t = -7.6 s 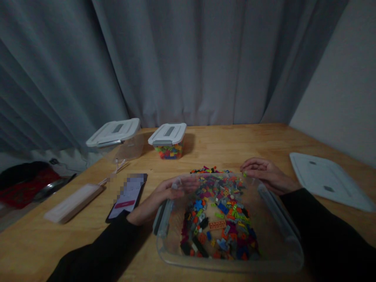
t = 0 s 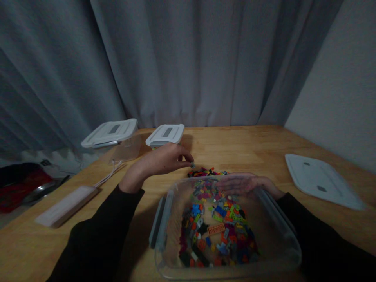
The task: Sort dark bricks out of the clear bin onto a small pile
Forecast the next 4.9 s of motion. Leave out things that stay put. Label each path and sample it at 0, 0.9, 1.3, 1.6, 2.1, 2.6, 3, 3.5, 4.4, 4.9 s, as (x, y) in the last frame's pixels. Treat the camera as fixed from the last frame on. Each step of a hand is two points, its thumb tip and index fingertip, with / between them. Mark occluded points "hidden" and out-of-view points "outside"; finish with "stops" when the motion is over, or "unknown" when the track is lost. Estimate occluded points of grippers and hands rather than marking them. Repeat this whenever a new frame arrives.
black brick: hidden hidden hidden hidden hidden hidden hidden hidden (190, 193) (204, 223)
left hand: (191, 164)/(193, 165) (210, 219)/(216, 220) (207, 216)/(214, 221) (225, 193)/(227, 193) (189, 171)/(189, 170) (187, 182)/(188, 177) (187, 185)/(190, 177) (190, 182)/(192, 174) (187, 196)/(193, 193) (188, 193)/(197, 187)

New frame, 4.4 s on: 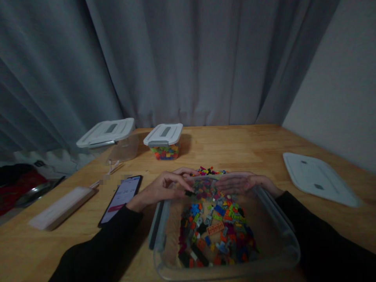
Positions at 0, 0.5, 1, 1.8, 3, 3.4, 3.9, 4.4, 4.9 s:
black brick: (189, 193) (203, 223) stops
left hand: (186, 196)/(193, 193) (187, 193)/(196, 187) (184, 182)/(185, 175) (184, 185)/(188, 180) (185, 183)/(187, 180) (186, 184)/(188, 176) (187, 183)/(188, 177) (187, 192)/(188, 183) (183, 172)/(185, 170)

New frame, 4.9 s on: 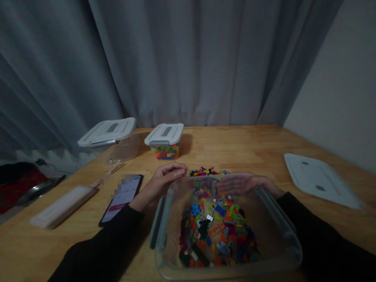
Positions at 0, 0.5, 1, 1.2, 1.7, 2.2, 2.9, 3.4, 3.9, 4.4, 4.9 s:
small gray plate brick: hidden hidden hidden hidden (190, 172) (186, 169) (181, 186) hidden hidden hidden hidden
left hand: (184, 172)/(186, 170) (186, 183)/(188, 177) (187, 182)/(189, 179) (186, 183)/(189, 179) (186, 173)/(188, 173) (183, 171)/(186, 171) (181, 193)/(182, 190) (181, 172)/(188, 175) (181, 183)/(187, 178) stops

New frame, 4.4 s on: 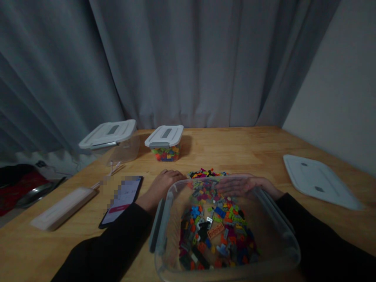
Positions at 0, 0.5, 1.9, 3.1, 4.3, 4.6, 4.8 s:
small orange brick: (190, 186) (190, 186) (190, 186) (182, 191) hidden hidden hidden
left hand: (182, 187)/(187, 182) (181, 186)/(186, 182) (182, 185)/(186, 182) (181, 191)/(179, 191) (188, 184)/(188, 168) (190, 185)/(193, 170) (190, 184)/(194, 174)

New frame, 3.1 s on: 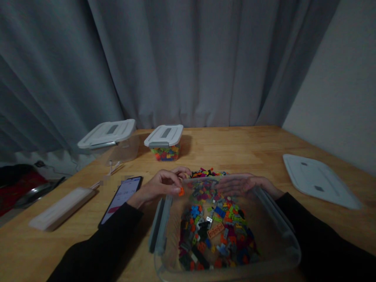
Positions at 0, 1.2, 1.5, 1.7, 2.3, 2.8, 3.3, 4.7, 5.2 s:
left hand: (180, 191)/(179, 191) (188, 184)/(187, 168) (190, 184)/(192, 170) (190, 184)/(193, 174) (189, 187)/(192, 180) (186, 186)/(189, 176) (185, 186)/(191, 176) (187, 187)/(192, 184) (186, 186)/(190, 186)

